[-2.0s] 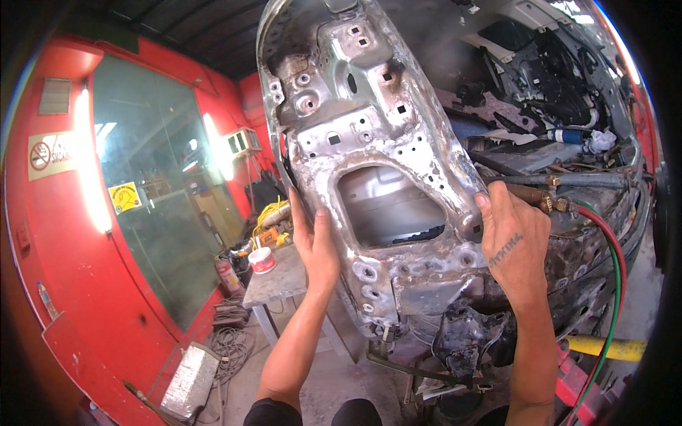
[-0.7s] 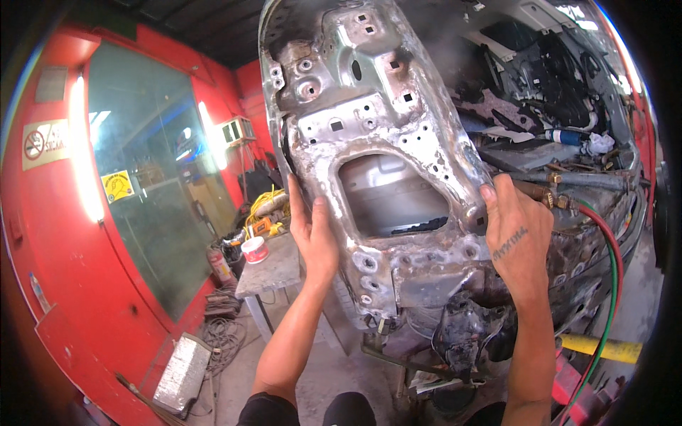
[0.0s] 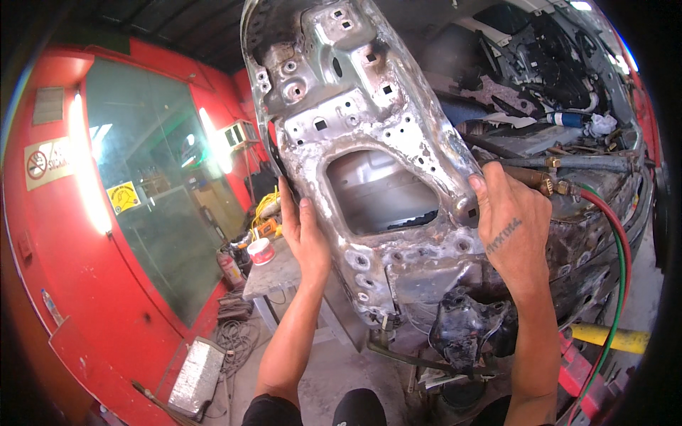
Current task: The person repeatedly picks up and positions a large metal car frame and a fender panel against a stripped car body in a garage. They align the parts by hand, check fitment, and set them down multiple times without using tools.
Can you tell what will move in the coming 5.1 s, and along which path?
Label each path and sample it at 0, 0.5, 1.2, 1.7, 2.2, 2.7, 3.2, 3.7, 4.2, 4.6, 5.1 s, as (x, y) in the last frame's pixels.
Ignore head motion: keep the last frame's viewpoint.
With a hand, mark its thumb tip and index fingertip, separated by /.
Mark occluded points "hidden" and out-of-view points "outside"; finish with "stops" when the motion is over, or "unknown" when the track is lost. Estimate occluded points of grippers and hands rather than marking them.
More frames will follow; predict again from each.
bare metal car frame panel with cutout: (362, 134) (361, 134) (362, 134) (351, 133) (342, 134) (338, 134) (334, 136) (336, 137) (337, 136) (348, 133) (352, 133)
left hand: (304, 201)/(282, 179) (305, 200)/(282, 179) (305, 201)/(282, 179) (308, 202)/(284, 181) (318, 210)/(290, 185) (327, 215)/(297, 190) (328, 216)/(300, 191) (330, 216)/(300, 192) (327, 217)/(297, 191) (294, 187)/(281, 168) (283, 105)/(276, 89)
right hand: (477, 181)/(491, 189) (477, 180)/(492, 189) (475, 181)/(491, 189) (480, 178)/(494, 187) (486, 173)/(503, 187) (490, 170)/(510, 184) (493, 168)/(510, 180) (492, 169)/(510, 183) (491, 171)/(510, 184) (490, 172)/(507, 186) (484, 176)/(499, 184)

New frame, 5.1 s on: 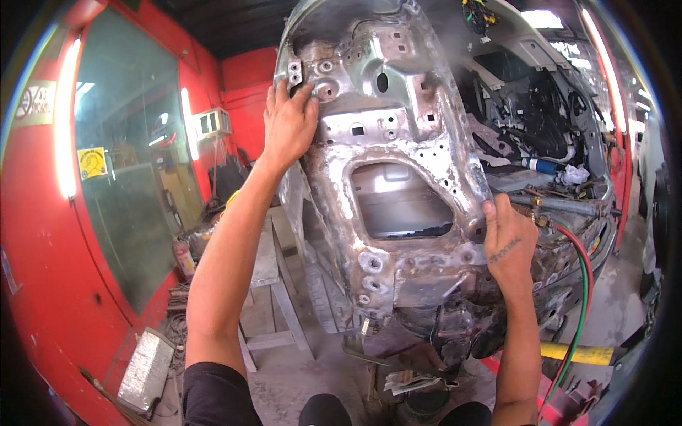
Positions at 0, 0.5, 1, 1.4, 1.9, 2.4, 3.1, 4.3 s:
left hand: (314, 102)/(308, 84) (318, 92)/(315, 76) (309, 106)/(310, 92) (309, 119)/(311, 108) (331, 109)/(313, 87) (353, 146)/(348, 138) unknown
right hand: (488, 205)/(497, 213) (489, 205)/(498, 214) (495, 202)/(504, 216) (495, 223)/(504, 234) (500, 257)/(502, 240) unknown

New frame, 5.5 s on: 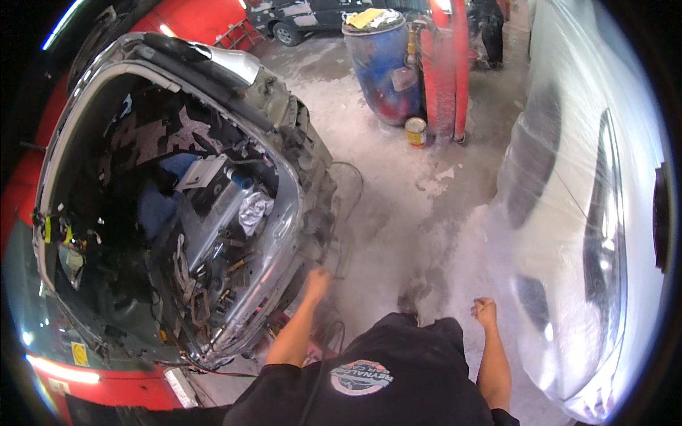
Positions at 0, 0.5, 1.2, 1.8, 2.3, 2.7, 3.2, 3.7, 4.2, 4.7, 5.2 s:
left hand: (328, 274)/(329, 270) (243, 125)/(227, 129) (254, 124)/(227, 128) (257, 122)/(230, 128) (260, 120)/(237, 120) (295, 90)/(279, 90) (300, 103)/(292, 103) (300, 110)/(293, 106) stops
right hand: (476, 305)/(473, 304) (468, 239)/(465, 241) (433, 174)/(430, 175) (300, 88)/(292, 84) (281, 88)/(277, 82) (298, 95)/(294, 92) (294, 88)/(284, 86) (285, 85)/(260, 79) (285, 86)/(258, 83) (288, 89)/(262, 83) (288, 92)/(263, 84)

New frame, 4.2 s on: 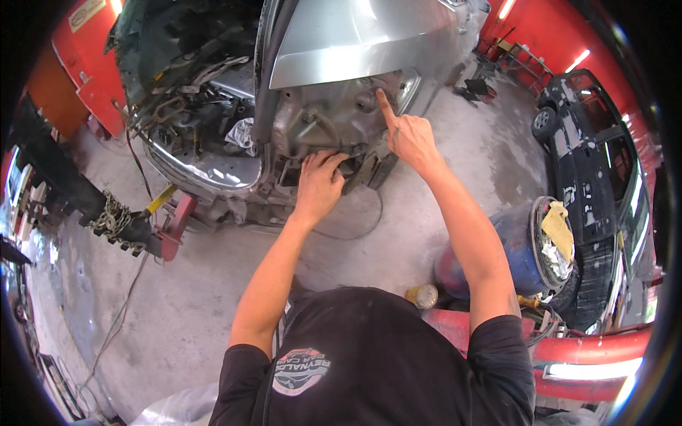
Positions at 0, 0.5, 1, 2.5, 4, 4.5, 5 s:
right hand: (398, 133)/(385, 89) (396, 139)/(389, 95) (390, 139)/(390, 98) (191, 274)/(194, 274) (113, 242)/(116, 241) (99, 181)/(102, 180) (105, 189)/(109, 190)

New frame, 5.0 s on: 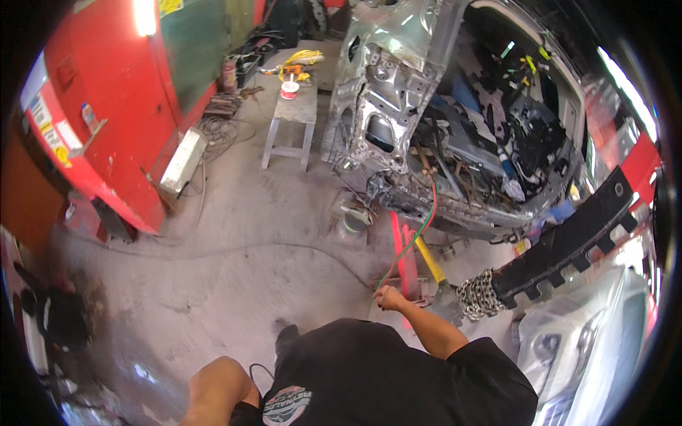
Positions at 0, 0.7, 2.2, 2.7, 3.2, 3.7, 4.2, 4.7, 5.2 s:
right hand: (377, 299)/(374, 298) (383, 237)/(381, 236) (423, 114)/(441, 110) (424, 114)/(445, 108) (422, 111)/(443, 108) (428, 110)/(446, 110) (435, 98)/(445, 104) (436, 93)/(450, 99) (440, 94)/(448, 98)

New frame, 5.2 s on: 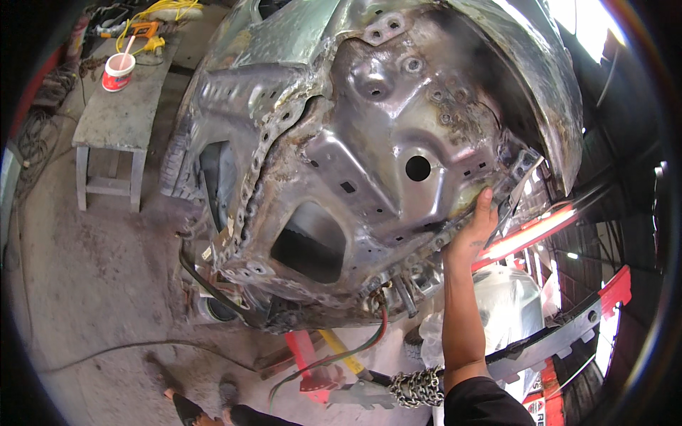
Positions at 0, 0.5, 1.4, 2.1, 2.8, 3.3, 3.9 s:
left hand: (219, 419)/(206, 416) (206, 415)/(201, 415) (202, 413)/(199, 415) (200, 413)/(194, 413) (203, 421)/(195, 416) outside unknown
right hand: (489, 190)/(478, 184) (491, 191)/(479, 188) (488, 195)/(477, 189) (486, 194)/(469, 186) (466, 185)/(453, 178) (452, 177)/(446, 172) (451, 174)/(438, 175)

